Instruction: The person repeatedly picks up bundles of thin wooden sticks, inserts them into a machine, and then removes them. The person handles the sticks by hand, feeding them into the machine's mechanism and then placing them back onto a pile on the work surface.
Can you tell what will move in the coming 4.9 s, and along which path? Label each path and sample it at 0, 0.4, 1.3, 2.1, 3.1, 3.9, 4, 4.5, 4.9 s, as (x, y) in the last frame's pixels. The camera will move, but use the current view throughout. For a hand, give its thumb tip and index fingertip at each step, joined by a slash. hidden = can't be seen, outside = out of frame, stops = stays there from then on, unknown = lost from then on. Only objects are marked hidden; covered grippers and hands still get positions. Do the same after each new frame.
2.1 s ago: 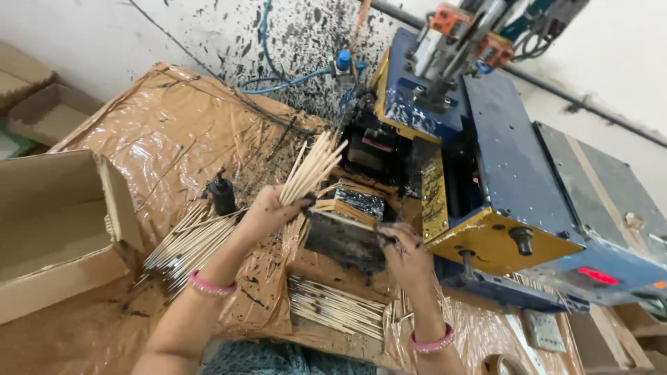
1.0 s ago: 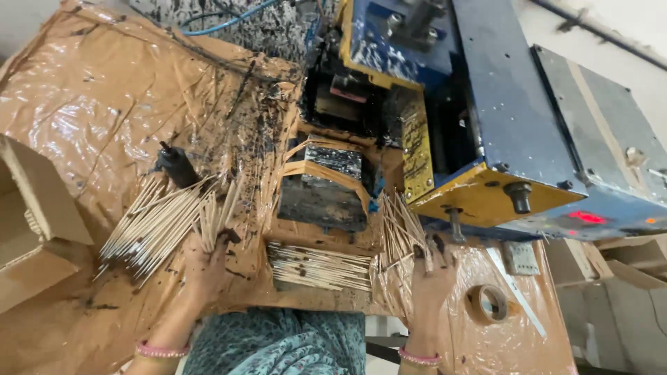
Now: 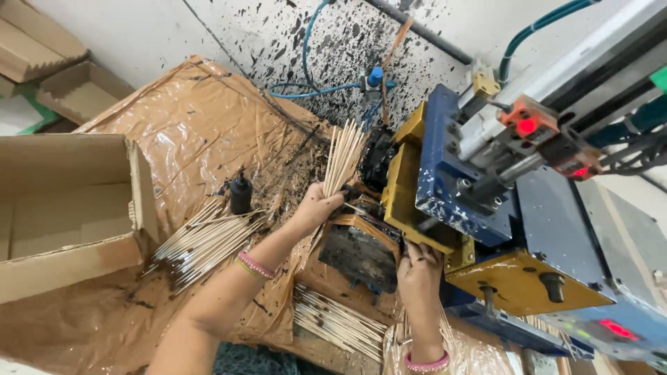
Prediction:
bundle of thin wooden sticks: (342, 162) (287, 209) (343, 163) (270, 212) (345, 161) (351, 295) (352, 274) (346, 163) (333, 181)
thin wooden stick: hidden hidden hidden hidden hidden hidden (371, 284) (381, 217) (375, 215)
left hand: (344, 197)/(343, 201) (293, 233)/(300, 226) (349, 195)/(351, 198) (284, 240)/(287, 249) (352, 195)/(353, 200) (328, 287)/(322, 292) (333, 287)/(333, 285) (348, 196)/(348, 200) (332, 211)/(326, 221)
right hand: (411, 254)/(408, 234) (450, 314)/(450, 299) (419, 249)/(413, 231) (452, 320)/(461, 310) (422, 254)/(418, 238) (398, 309)/(406, 287) (400, 299)/(404, 280) (416, 251)/(410, 231) (418, 251)/(413, 236)

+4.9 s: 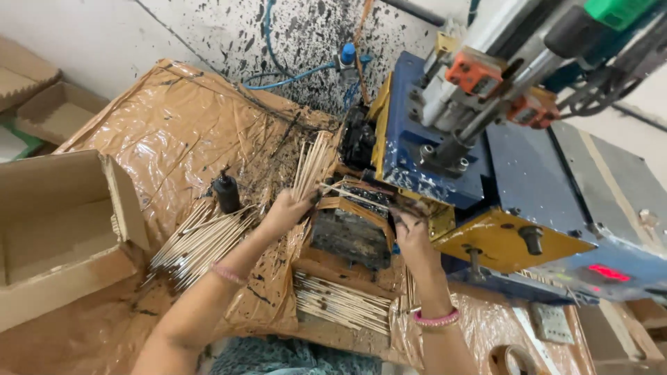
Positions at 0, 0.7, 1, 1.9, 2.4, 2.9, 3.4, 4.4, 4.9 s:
bundle of thin wooden sticks: (310, 169) (329, 281) (302, 144) (237, 220) (310, 218) (319, 154) (251, 201) (317, 153) (266, 220)
thin wooden stick: hidden (368, 276) (356, 196) hidden hidden hidden hidden hidden hidden
thin wooden stick: hidden hidden hidden hidden (354, 245) (357, 201) hidden hidden hidden
thin wooden stick: hidden hidden hidden hidden hidden hidden hidden (362, 200) (413, 226)
left hand: (313, 199)/(309, 210) (311, 287)/(312, 278) (316, 181)/(315, 187) (260, 246)/(271, 240) (308, 245)/(309, 244) (331, 185)/(333, 187) (267, 230)/(275, 231) (330, 183)/(329, 195) (267, 253)/(272, 251)
right hand: (403, 226)/(397, 211) (392, 281)/(390, 270) (399, 224)/(389, 208) (450, 292)/(457, 281) (396, 253)/(398, 242) (405, 234)/(400, 213) (448, 281)/(452, 269) (404, 231)/(399, 210) (441, 278)/(441, 262)

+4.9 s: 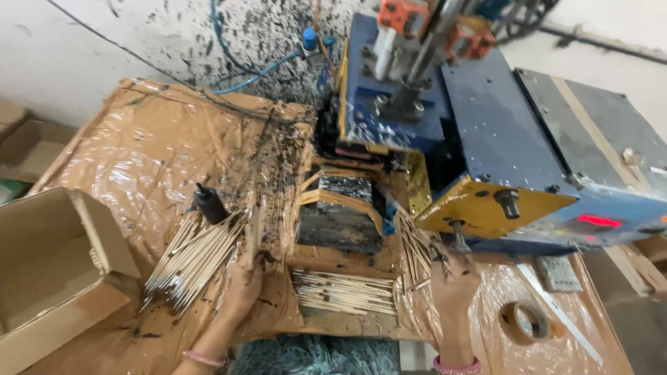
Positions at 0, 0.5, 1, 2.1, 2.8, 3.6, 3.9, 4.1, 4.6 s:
bundle of thin wooden sticks: (253, 224) (326, 247) (256, 245) (284, 146) (282, 145) (300, 200) (277, 142) (281, 142) (236, 186)
thin wooden stick: hidden (365, 245) (373, 246) (349, 186) (348, 182) hidden hidden hidden hidden
thin wooden stick: hidden hidden hidden hidden hidden (344, 224) (333, 184) (338, 182) (398, 204)
left hand: (259, 257)/(264, 254) (311, 265)/(306, 268) (259, 257)/(260, 257) (307, 176)/(306, 184) (304, 174)/(303, 184) (291, 231)/(299, 229) (295, 172)/(296, 177) (300, 172)/(301, 178) (256, 212)/(260, 209)
right hand: (434, 258)/(432, 241) (385, 250)/(383, 240) (400, 250)/(401, 235) (395, 204)/(384, 191) (391, 202)/(384, 189) (389, 232)/(389, 218) (376, 202)/(365, 185) (381, 209)/(372, 185) (436, 249)/(436, 236)

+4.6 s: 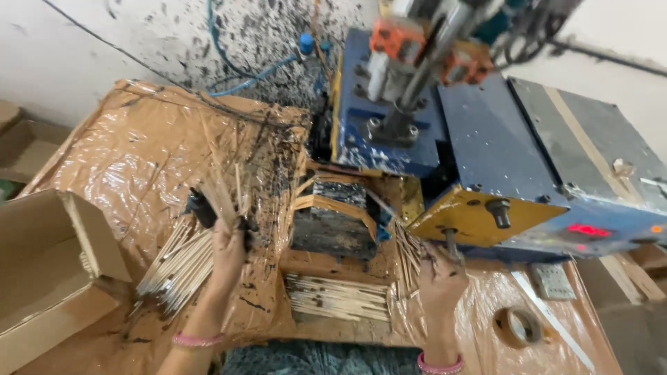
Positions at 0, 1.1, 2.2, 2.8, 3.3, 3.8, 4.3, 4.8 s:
bundle of thin wooden sticks: (222, 196) (278, 150) (252, 156) (249, 152) (229, 257) (252, 165) (276, 160) (206, 218)
left hand: (244, 222)/(248, 219) (293, 177)/(293, 186) (275, 189)/(276, 197) (276, 184)/(274, 197) (224, 284)/(228, 279) (273, 199)/(270, 207) (296, 183)/(294, 194) (230, 240)/(237, 242)
right hand: (426, 255)/(427, 242) (372, 214)/(366, 192) (368, 213)/(356, 201) (389, 211)/(389, 202) (416, 290)/(421, 282) (362, 223)/(354, 211) (375, 218)/(371, 197) (441, 267)/(443, 255)

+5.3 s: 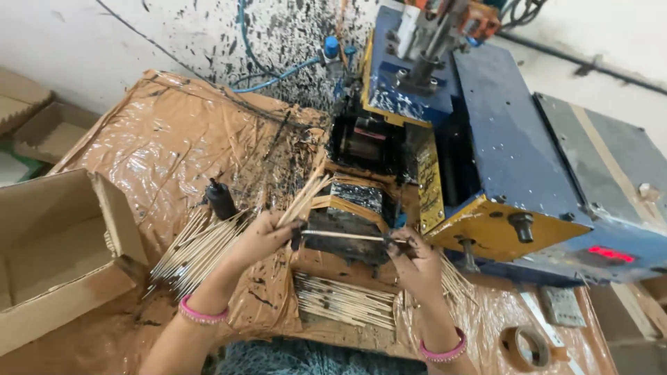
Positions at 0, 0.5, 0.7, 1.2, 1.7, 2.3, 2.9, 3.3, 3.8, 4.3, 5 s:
bundle of thin wooden sticks: (304, 198) (299, 153) (301, 150) (273, 214) (293, 161) (299, 154) (349, 254) (291, 155) (303, 152) (319, 234) (308, 143)
thin wooden stick: (349, 235) (348, 192) (351, 188) hidden hidden hidden hidden hidden hidden hidden hidden
thin wooden stick: hidden hidden hidden hidden (341, 201) (351, 190) hidden hidden hidden hidden hidden
thin wooden stick: hidden hidden hidden hidden hidden hidden (370, 265) (341, 199) (354, 191) hidden hidden
left hand: (300, 227)/(304, 231) (313, 177)/(315, 186) (313, 176)/(313, 185) (279, 240)/(288, 243) (301, 190)/(301, 201) (310, 179)/(311, 187) (327, 271)/(326, 276) (302, 186)/(304, 195) (314, 177)/(314, 186) (294, 249)/(298, 253) (313, 170)/(313, 179)
right hand: (392, 247)/(392, 237) (394, 221)/(386, 200) (393, 211)/(389, 195) (442, 282)/(446, 265) (386, 221)/(382, 207) (397, 214)/(393, 202) (400, 287)/(403, 266) (386, 222)/(380, 209) (396, 214)/(392, 199) (437, 279)/(444, 265) (393, 207)/(382, 189)

